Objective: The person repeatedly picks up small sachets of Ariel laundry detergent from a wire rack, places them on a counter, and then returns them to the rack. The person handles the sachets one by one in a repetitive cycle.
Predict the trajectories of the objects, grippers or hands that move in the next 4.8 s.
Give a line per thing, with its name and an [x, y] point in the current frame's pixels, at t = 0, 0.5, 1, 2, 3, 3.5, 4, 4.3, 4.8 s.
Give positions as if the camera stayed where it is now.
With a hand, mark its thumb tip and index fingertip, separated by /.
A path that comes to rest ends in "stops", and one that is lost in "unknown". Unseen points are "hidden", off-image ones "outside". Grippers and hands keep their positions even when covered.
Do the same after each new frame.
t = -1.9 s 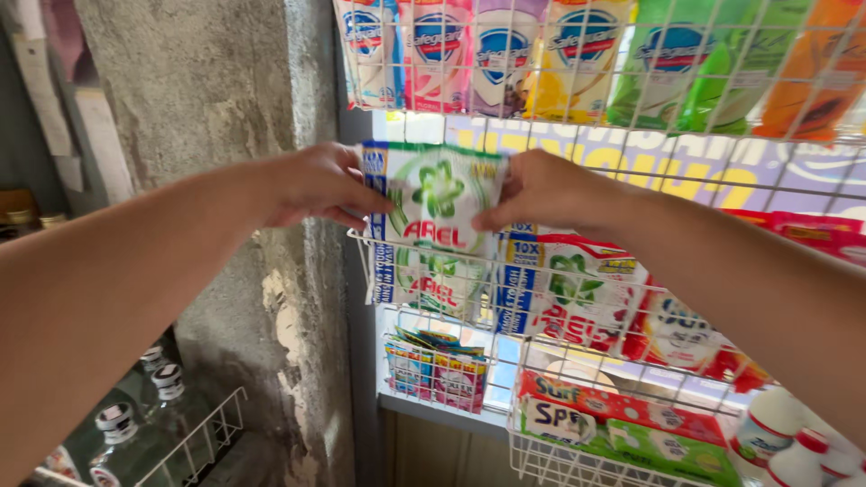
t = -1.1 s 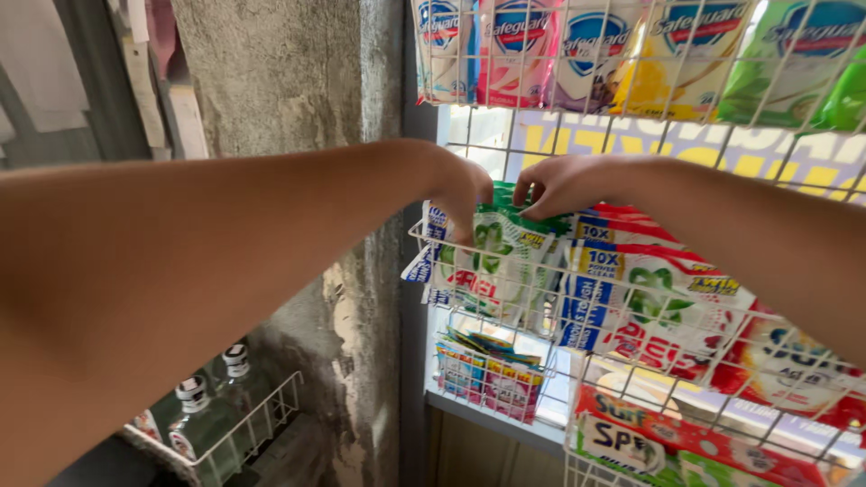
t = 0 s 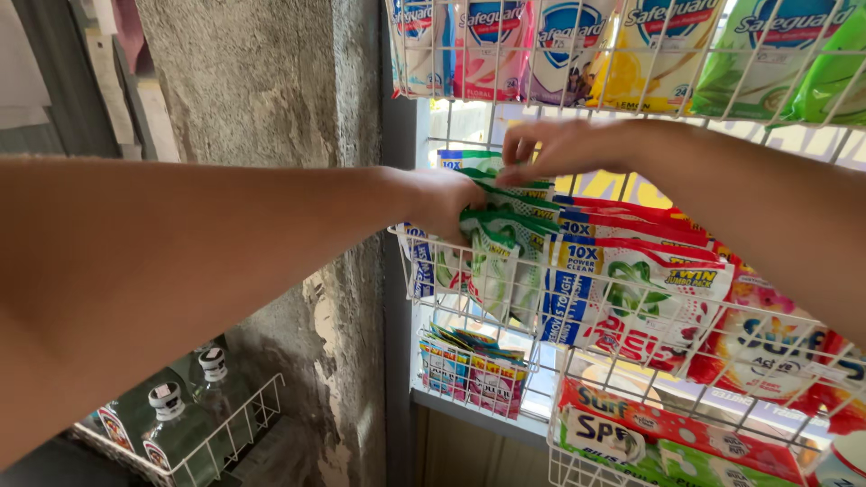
green and white Ariel sachet: [480, 261] [457, 266] [447, 272] [465, 272] [470, 273] [474, 272] [479, 283] [462, 286] [452, 283]
bunch of green Ariel sachets: [503, 192] [495, 208] [499, 201] [502, 196] [507, 203] [514, 202] [542, 221] [466, 185] [477, 194]
left hand: [463, 252]/[474, 217] [456, 255]/[467, 233] [473, 270]/[469, 241] [481, 259]/[481, 230] [482, 257]/[477, 240] [489, 252]/[477, 234] [476, 245]/[482, 227] [451, 247]/[457, 227] [430, 257]/[453, 228]
right hand: [506, 187]/[511, 166] [488, 200]/[486, 214] [491, 174]/[505, 179] [501, 189]/[501, 164] [481, 165]/[481, 170] [519, 191]/[507, 190] [452, 216]/[462, 246] [443, 236]/[451, 291] [462, 250]/[479, 300]

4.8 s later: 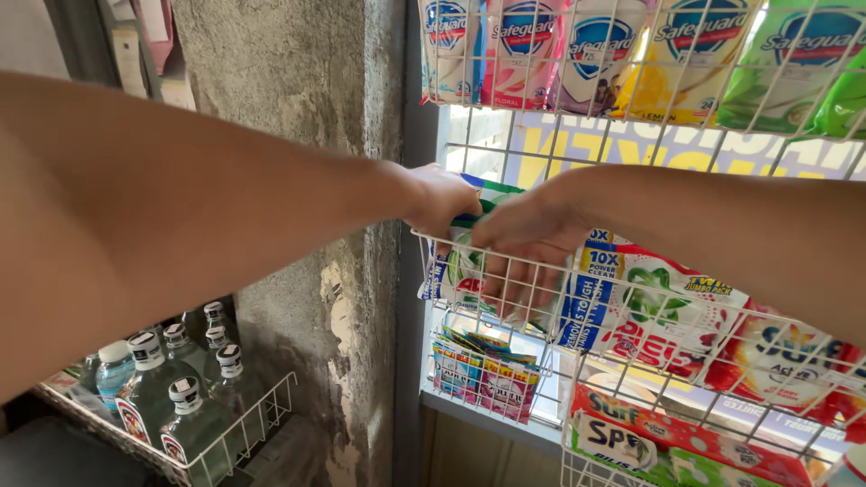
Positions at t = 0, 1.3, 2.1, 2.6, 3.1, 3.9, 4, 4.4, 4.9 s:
green and white Ariel sachet: hidden hidden hidden outside hidden [47, 324] [181, 273] [493, 125] [516, 202]
bunch of green Ariel sachets: [487, 199] [501, 210] hidden hidden hidden [491, 194] stops
left hand: [439, 259]/[460, 232] [437, 249]/[471, 257] outside unknown
right hand: [472, 251]/[487, 300] [461, 195]/[470, 193] outside outside outside [108, 351]/[121, 309] [228, 303]/[231, 266] [545, 162]/[525, 143] [556, 230]/[560, 208]

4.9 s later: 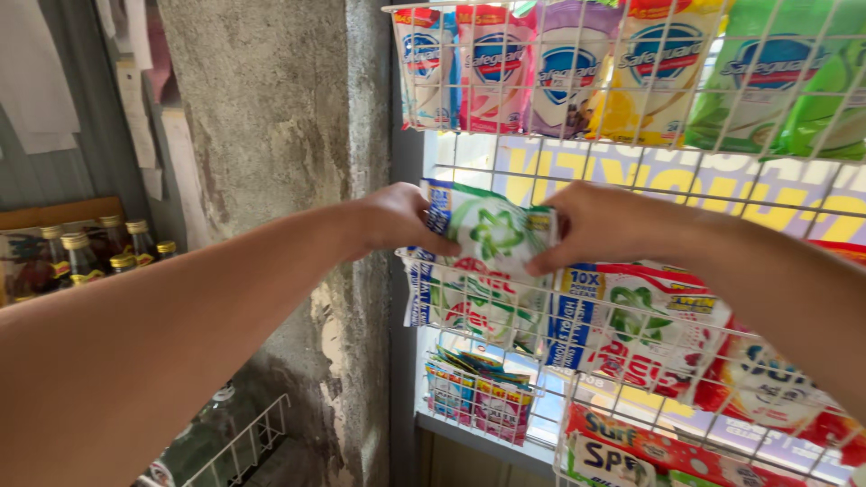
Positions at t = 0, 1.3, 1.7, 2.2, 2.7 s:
green and white Ariel sachet: [487, 243] [478, 279] [480, 286] stops
left hand: [452, 255]/[449, 236] [459, 259]/[452, 238] [504, 262]/[503, 223] [514, 238]/[502, 222] [472, 203]/[469, 202]
right hand: [524, 269]/[531, 246] [494, 233]/[501, 226] [512, 222]/[506, 212] [522, 225]/[513, 210] [510, 214]/[511, 212]

